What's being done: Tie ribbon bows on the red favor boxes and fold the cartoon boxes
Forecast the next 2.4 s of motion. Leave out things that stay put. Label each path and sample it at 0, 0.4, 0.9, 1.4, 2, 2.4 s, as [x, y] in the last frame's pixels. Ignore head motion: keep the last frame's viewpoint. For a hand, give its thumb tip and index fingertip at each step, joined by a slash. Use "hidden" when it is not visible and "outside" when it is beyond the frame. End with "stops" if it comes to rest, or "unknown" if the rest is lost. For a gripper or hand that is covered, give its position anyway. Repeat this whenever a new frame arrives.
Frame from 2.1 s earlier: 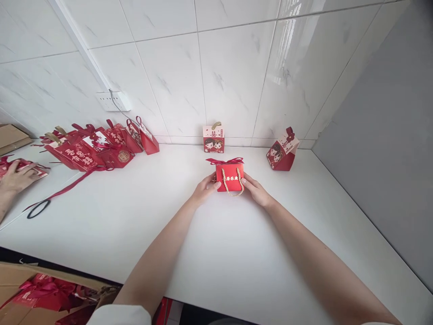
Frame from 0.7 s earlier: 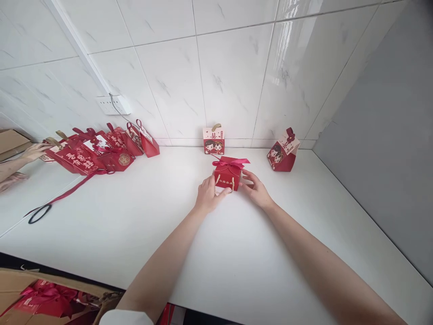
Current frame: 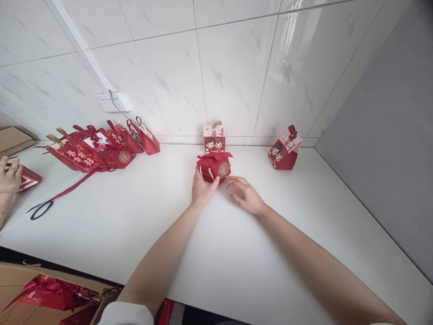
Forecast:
red favor box with bow and gold emblem: [214, 167] [228, 172] [225, 175] [226, 173] [230, 177] [228, 177]
left hand: [218, 177]/[203, 164] [218, 175]/[222, 177] [211, 171]/[220, 187] [215, 177]/[220, 176] [222, 182]/[221, 171] [221, 179]/[224, 171]
right hand: [229, 195]/[226, 190] [238, 182]/[236, 166] [231, 190]/[235, 172] [235, 187]/[236, 169] [240, 181]/[241, 165] [237, 188]/[242, 164]

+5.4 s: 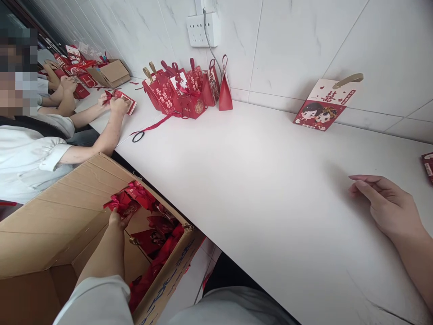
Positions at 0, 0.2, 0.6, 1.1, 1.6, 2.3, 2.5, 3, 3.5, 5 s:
red favor box with bow and gold emblem: [123, 202] [124, 200] [132, 197] [132, 197] [132, 197] hidden hidden hidden hidden hidden
cartoon couple box with red ribbon loop: [428, 167] [428, 167] [428, 167] [428, 167] [428, 167] outside [349, 142] [335, 154] [344, 161] [334, 144]
right hand: [355, 182]/[351, 178] [352, 182]/[348, 180] [350, 181]/[345, 181] [352, 175]/[341, 175] outside outside [403, 156]/[393, 161] outside/[406, 138] outside/[429, 138] [388, 154]/[363, 156]

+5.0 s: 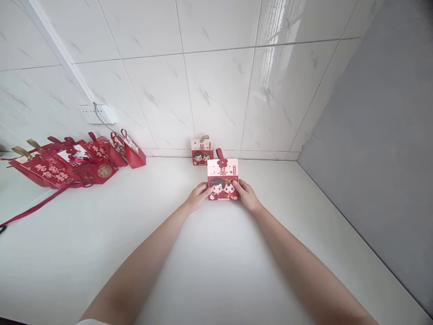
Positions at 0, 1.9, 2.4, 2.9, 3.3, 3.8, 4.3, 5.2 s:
cartoon couple box with red ribbon loop: [223, 180] [225, 183] [225, 182] [224, 179] [223, 179] [221, 194] [223, 198] [223, 200]
left hand: [213, 188]/[216, 186] [217, 193]/[218, 189] [218, 194]/[218, 190] [215, 191]/[217, 187] [209, 184]/[215, 184] [202, 184]/[199, 175] [217, 197]/[215, 182] [217, 197]/[217, 184]

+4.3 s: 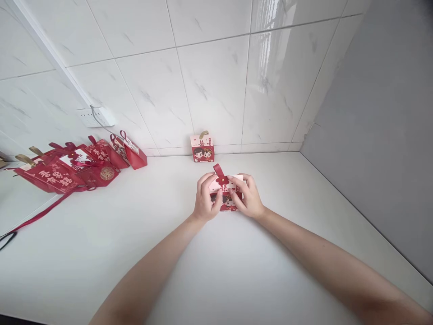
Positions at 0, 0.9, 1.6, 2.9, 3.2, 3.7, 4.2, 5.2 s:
cartoon couple box with red ribbon loop: [226, 192] [226, 194] [227, 194] [222, 197] [222, 197] [224, 203] stops
left hand: [220, 192]/[217, 177] [220, 192]/[219, 178] [220, 190]/[219, 178] [218, 181]/[220, 180] [218, 181]/[220, 183] [219, 180]/[218, 183] [222, 180]/[221, 188] [225, 185]/[221, 188]
right hand: [232, 190]/[229, 177] [230, 193]/[229, 178] [231, 191]/[229, 178] [230, 189]/[225, 179] [230, 189]/[223, 179] [230, 187]/[225, 183] [229, 184]/[226, 185] [227, 182]/[230, 182]

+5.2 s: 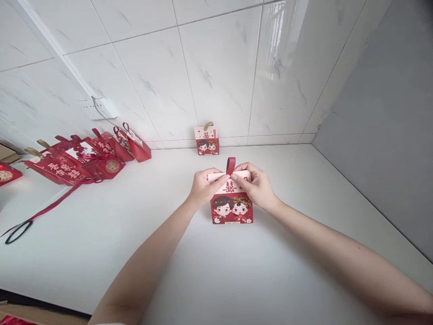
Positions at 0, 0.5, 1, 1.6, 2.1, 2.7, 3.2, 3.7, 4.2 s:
left hand: [230, 179]/[225, 181] [228, 179]/[225, 182] [235, 184]/[233, 179] [235, 185]/[232, 181] [229, 177]/[227, 176] [228, 174]/[225, 178] [227, 174]/[225, 177] [227, 174]/[225, 177] [232, 181]/[227, 182]
right hand: [232, 176]/[235, 175] [234, 175]/[234, 173] [238, 176]/[235, 176] [238, 176]/[236, 174] [244, 171]/[239, 169] [242, 177]/[233, 177] [240, 179]/[233, 178] [239, 183]/[234, 178] [237, 178]/[240, 170]

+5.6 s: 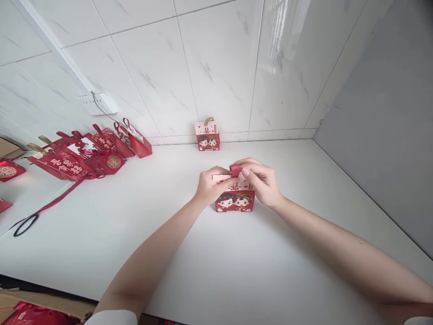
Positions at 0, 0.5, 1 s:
cartoon couple box with red ribbon loop: [234, 192] [235, 197] [234, 183]
left hand: [240, 181]/[234, 177] [238, 180]/[237, 179] [231, 174]/[227, 172]
right hand: [244, 170]/[236, 178] [244, 176]/[233, 167] [244, 165]/[234, 163]

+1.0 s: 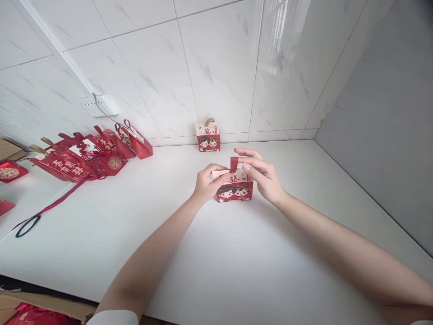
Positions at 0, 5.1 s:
cartoon couple box with red ribbon loop: [234, 184] [230, 174]
left hand: [231, 175]/[228, 173] [223, 174]/[222, 165]
right hand: [245, 166]/[235, 164] [253, 173]/[262, 157]

